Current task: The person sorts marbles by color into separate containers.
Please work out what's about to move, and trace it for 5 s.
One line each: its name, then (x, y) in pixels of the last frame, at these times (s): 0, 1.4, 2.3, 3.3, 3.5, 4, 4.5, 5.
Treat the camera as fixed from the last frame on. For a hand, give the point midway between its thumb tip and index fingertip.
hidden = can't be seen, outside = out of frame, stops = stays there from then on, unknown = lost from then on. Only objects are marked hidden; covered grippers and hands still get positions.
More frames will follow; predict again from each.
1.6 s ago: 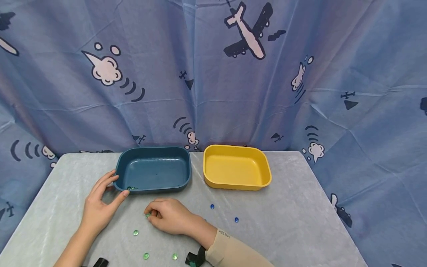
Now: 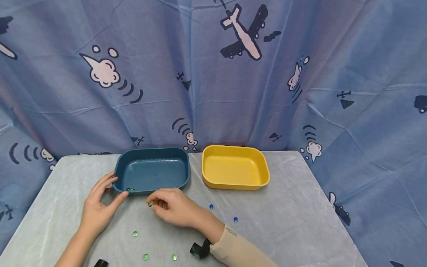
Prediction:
green glass marble: (150, 204) (176, 174) (174, 188) stops
right hand: (157, 205) (182, 176) (183, 176) (179, 183) (177, 188) (187, 216) (203, 249) outside

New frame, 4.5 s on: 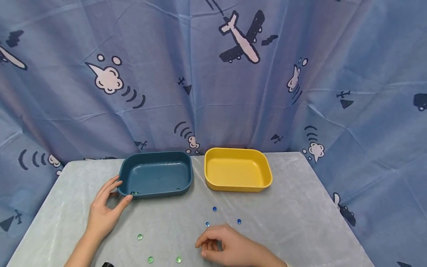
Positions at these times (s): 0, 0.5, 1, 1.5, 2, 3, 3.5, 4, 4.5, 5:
green glass marble: hidden hidden hidden hidden hidden (201, 260) (192, 248) (182, 232) (180, 212) (175, 194)
right hand: (206, 250) outside outside outside outside (205, 263) (196, 251) (187, 234) (185, 215) (179, 197)

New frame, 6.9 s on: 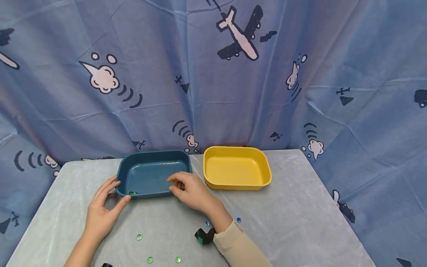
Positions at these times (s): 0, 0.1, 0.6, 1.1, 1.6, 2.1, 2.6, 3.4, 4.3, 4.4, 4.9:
right hand: (176, 185) (176, 185) (176, 185) (166, 192) (155, 204) (147, 215) (141, 229) (140, 233) (142, 238) stops

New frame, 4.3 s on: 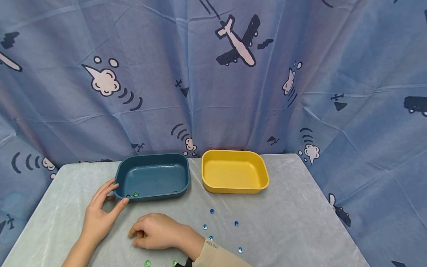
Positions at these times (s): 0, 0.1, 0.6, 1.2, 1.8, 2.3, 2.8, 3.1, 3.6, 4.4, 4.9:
green glass marble: (135, 239) (136, 239) (135, 239) (134, 238) (134, 235) (137, 222) (152, 202) (161, 193) (174, 183) hidden hidden
right hand: (139, 241) (140, 242) (140, 244) (141, 241) (139, 237) (143, 224) (157, 205) (166, 195) (179, 184) (186, 183) (188, 183)

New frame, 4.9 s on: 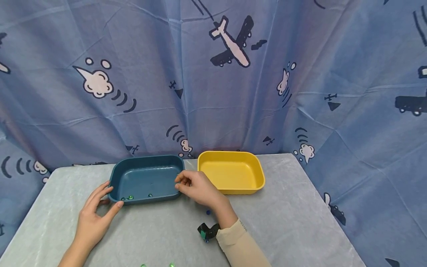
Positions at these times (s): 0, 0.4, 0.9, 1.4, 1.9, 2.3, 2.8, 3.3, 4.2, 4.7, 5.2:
green glass marble: (172, 265) (172, 265) (172, 265) (172, 265) (172, 265) (172, 265) (172, 265) (172, 265) (172, 265) (171, 264) (169, 255)
right hand: (183, 185) (184, 183) (181, 185) (173, 188) (174, 200) (178, 215) (179, 236) (177, 256) outside (176, 266) (174, 257)

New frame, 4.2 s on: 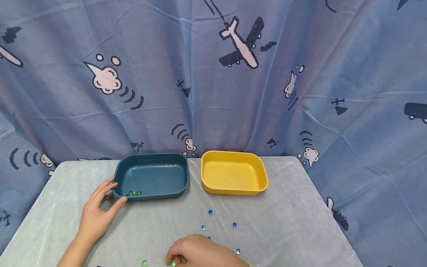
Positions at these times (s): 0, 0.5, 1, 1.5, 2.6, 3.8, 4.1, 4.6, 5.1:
green glass marble: (173, 263) (173, 261) (172, 252) (175, 234) (180, 202) (178, 188) (178, 187) (171, 179) (163, 170)
right hand: (179, 266) (178, 264) (177, 255) (180, 236) (186, 204) (185, 188) (184, 187) (184, 189) (184, 192)

